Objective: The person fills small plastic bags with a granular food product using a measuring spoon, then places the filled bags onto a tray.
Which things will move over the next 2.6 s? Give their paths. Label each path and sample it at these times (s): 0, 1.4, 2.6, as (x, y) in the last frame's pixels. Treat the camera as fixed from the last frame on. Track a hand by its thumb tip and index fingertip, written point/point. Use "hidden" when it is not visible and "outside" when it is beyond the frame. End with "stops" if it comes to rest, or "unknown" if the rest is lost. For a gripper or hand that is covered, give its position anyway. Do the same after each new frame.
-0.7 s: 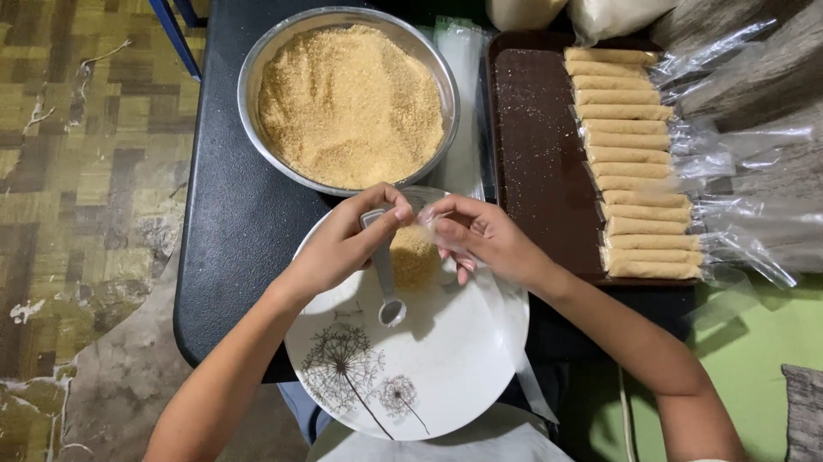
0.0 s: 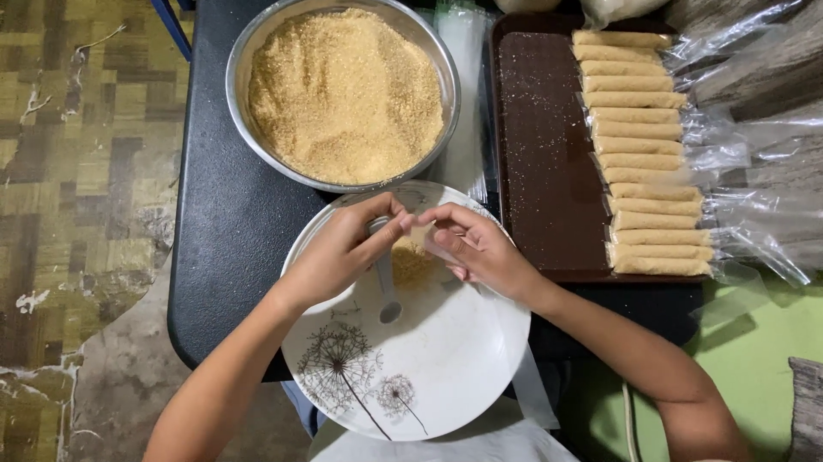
grey plastic measuring spoon: (385, 273) (373, 261) (358, 253)
left hand: (410, 218)/(401, 235) (394, 213)/(401, 208) (364, 218)/(374, 227)
right hand: (435, 235)/(419, 224) (441, 242)/(419, 248) (439, 265)/(420, 269)

